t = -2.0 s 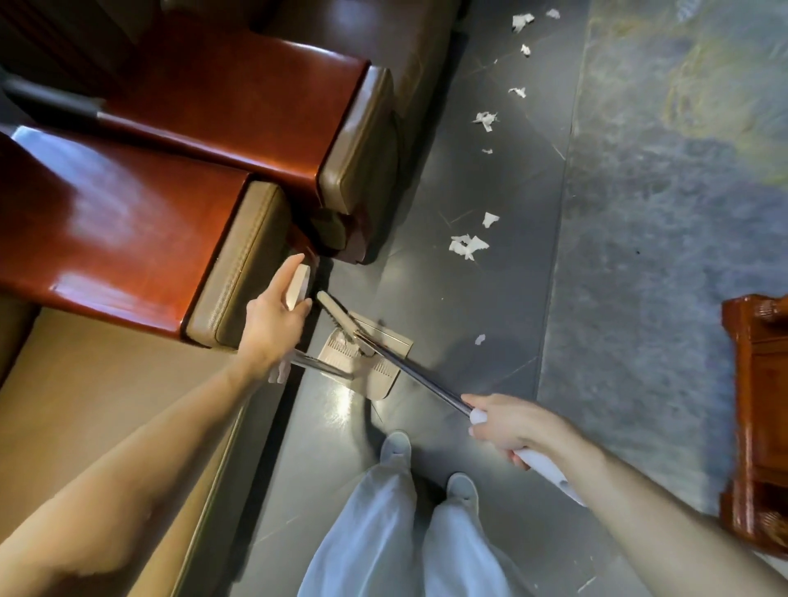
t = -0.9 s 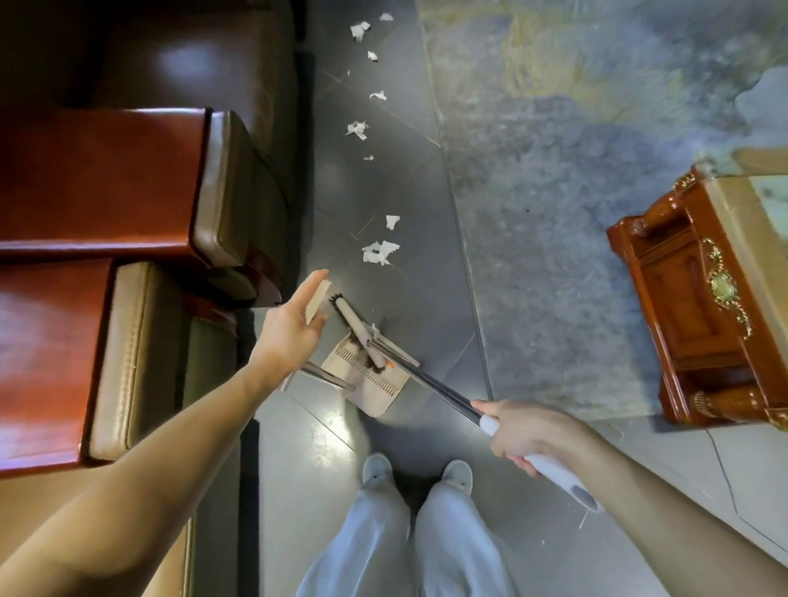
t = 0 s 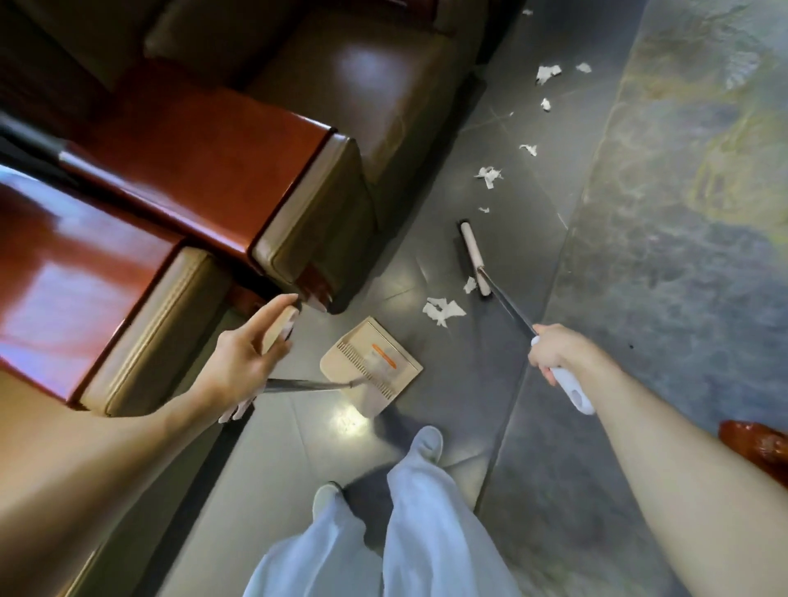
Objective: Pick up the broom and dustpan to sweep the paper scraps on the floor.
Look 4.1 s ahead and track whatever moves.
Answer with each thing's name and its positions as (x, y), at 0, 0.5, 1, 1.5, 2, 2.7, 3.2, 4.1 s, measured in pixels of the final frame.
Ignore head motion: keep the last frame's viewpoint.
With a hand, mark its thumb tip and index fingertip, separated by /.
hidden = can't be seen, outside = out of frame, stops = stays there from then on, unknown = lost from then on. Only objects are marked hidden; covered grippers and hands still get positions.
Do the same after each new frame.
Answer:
broom with white grip: (511, 308) (427, 424) (438, 423) (470, 384) (573, 181) (588, 84) (638, 51) (623, 3)
beige long-handled dustpan: (363, 370) (312, 448) (300, 467) (386, 367) (483, 182) (528, 95) (563, 49) outside
large white paper scrap: (442, 310) (397, 366) (347, 426) (400, 363) hidden hidden hidden hidden
small white paper scrap: (469, 286) (417, 348) (375, 400) hidden hidden hidden hidden hidden
left hand: (291, 339)/(296, 295) (257, 402)/(267, 356) (263, 387)/(265, 343) (352, 297)/(359, 251) (445, 128)/(449, 80) (488, 53)/(490, 14) (528, 10)/outside outside
right hand: (546, 370)/(538, 345) (465, 489)/(461, 439) (480, 511)/(470, 439) (530, 457)/(504, 397) (613, 233)/(592, 200) (635, 113)/(612, 109) (698, 59)/(654, 60) (670, 6)/(641, 11)

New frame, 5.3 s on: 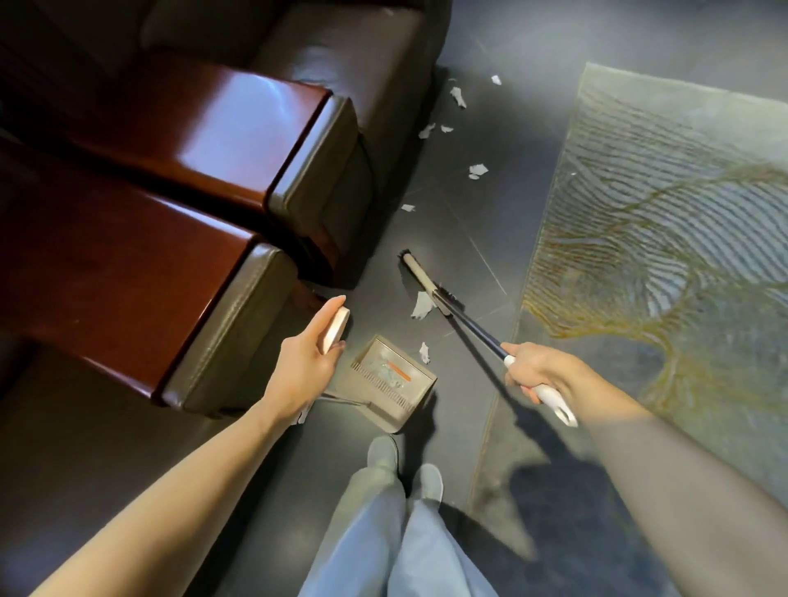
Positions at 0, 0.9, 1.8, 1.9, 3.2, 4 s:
broom with white grip: (474, 329) (490, 239) (451, 128) (457, 121) (569, 58) (655, 44)
beige long-handled dustpan: (379, 386) (374, 244) (400, 112) (399, 107) (513, 39) (555, 13)
left hand: (339, 339)/(341, 294) (344, 206)/(336, 158) (364, 80)/(359, 42) (369, 74)/(366, 36) outside outside
right hand: (518, 378)/(508, 347) (536, 281)/(526, 253) (484, 145)/(475, 141) (497, 130)/(485, 131) (622, 57)/(589, 63) (667, 68)/(663, 71)

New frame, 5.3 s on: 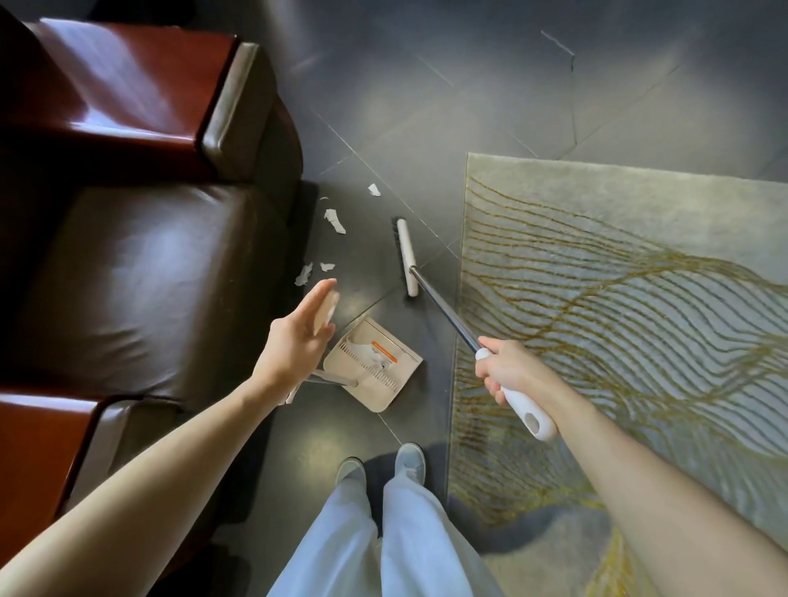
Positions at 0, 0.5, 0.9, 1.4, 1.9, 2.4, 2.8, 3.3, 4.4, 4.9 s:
broom with white grip: (449, 314) (458, 295) (434, 335) (368, 232) (307, 245) (333, 193) (373, 120) (378, 95) (362, 8) outside
beige long-handled dustpan: (366, 367) (363, 350) (361, 347) (283, 311) (238, 270) (249, 255) (291, 195) (305, 139) (296, 62) outside
left hand: (328, 323)/(328, 276) (315, 307)/(306, 260) (305, 297)/(297, 252) (215, 288)/(192, 246) (166, 226)/(143, 189) (204, 220)/(186, 177) (237, 162)/(217, 121) (244, 116)/(230, 73) (257, 29)/outside outside
right hand: (484, 375)/(480, 337) (490, 337)/(480, 307) (498, 363)/(464, 334) (409, 266)/(398, 241) (339, 272)/(334, 256) (383, 199)/(362, 193) (405, 139)/(397, 126) (403, 112)/(399, 107) (391, 3)/(381, 18) outside

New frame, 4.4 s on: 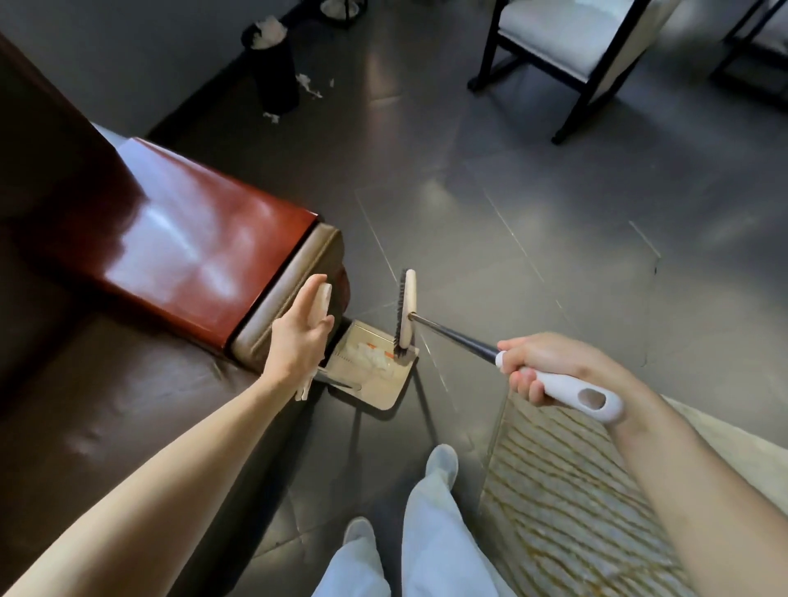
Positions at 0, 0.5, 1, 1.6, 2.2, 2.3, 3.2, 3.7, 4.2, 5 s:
broom with white grip: (465, 341) (477, 167) (411, 61) outside outside outside outside outside outside outside
beige long-handled dustpan: (363, 369) (436, 204) (388, 68) outside outside outside outside outside outside outside
torn white tissue strips: (307, 85) (307, 85) (307, 85) (307, 85) (307, 85) (307, 85) (302, 62) (320, 50) (341, 66) (317, 43)
left hand: (330, 317)/(325, 275) (386, 157)/(377, 123) (347, 39)/(334, 7) outside outside outside outside outside outside outside
right hand: (505, 370)/(485, 351) (502, 194)/(491, 190) (439, 76)/(435, 74) outside outside outside outside outside outside outside

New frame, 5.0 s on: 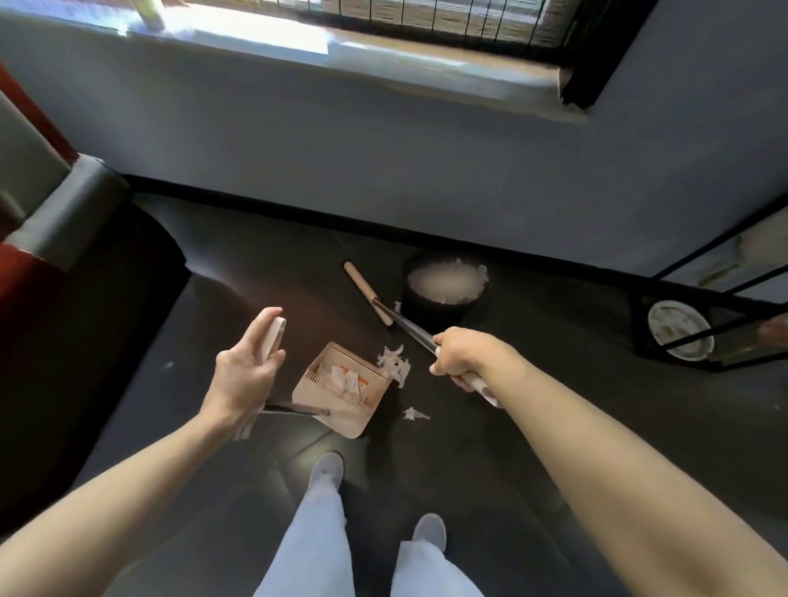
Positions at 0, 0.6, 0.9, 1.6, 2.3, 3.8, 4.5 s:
broom with white grip: (416, 332) (381, 368) (399, 429) (334, 494) (249, 482) (261, 396) (306, 434)
beige long-handled dustpan: (335, 394) (282, 386) (279, 429) (200, 443) (190, 414) (196, 348) (162, 332)
torn white tissue strips: (394, 364) (394, 364) (394, 364) (350, 409) (273, 384) (253, 333) (263, 281)
left hand: (280, 350)/(282, 309) (245, 345)/(256, 306) (249, 363)/(264, 325) (199, 372)/(220, 339) (208, 331)/(226, 295) (202, 275)/(211, 240) (112, 251)/(103, 204)
right hand: (436, 368)/(443, 357) (408, 423)/(413, 393) (418, 489)/(432, 446) (298, 561)/(350, 527) (232, 566)/(273, 500) (263, 472)/(287, 425) (296, 565)/(344, 496)

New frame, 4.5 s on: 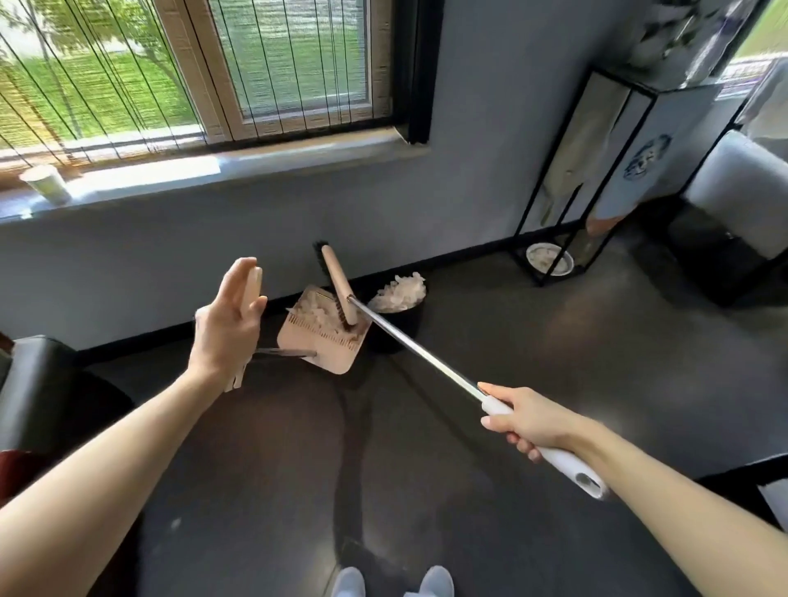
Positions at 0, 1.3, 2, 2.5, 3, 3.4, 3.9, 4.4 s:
broom with white grip: (431, 358) (517, 296) (523, 306) (523, 322) (511, 323) (507, 325) (517, 339) (506, 321)
beige long-handled dustpan: (316, 335) (390, 245) (413, 260) (412, 250) (401, 234) (410, 243) (423, 262) (403, 222)
torn white tissue strips: (315, 315) (392, 272) (413, 279) (410, 275) (404, 292) stops
left hand: (261, 297)/(256, 261) (387, 318)/(440, 286) (463, 378)/(453, 328) (440, 390)/(451, 353) (428, 383)/(443, 344) (422, 402)/(434, 365) (439, 403)/(448, 367) (410, 383)/(423, 341)
right hand: (482, 420)/(474, 380) (536, 365)/(543, 330) (534, 371)/(542, 338) (531, 389)/(541, 356) (516, 382)/(525, 352) (513, 379)/(521, 353) (527, 398)/(534, 370) (522, 376)/(526, 350)

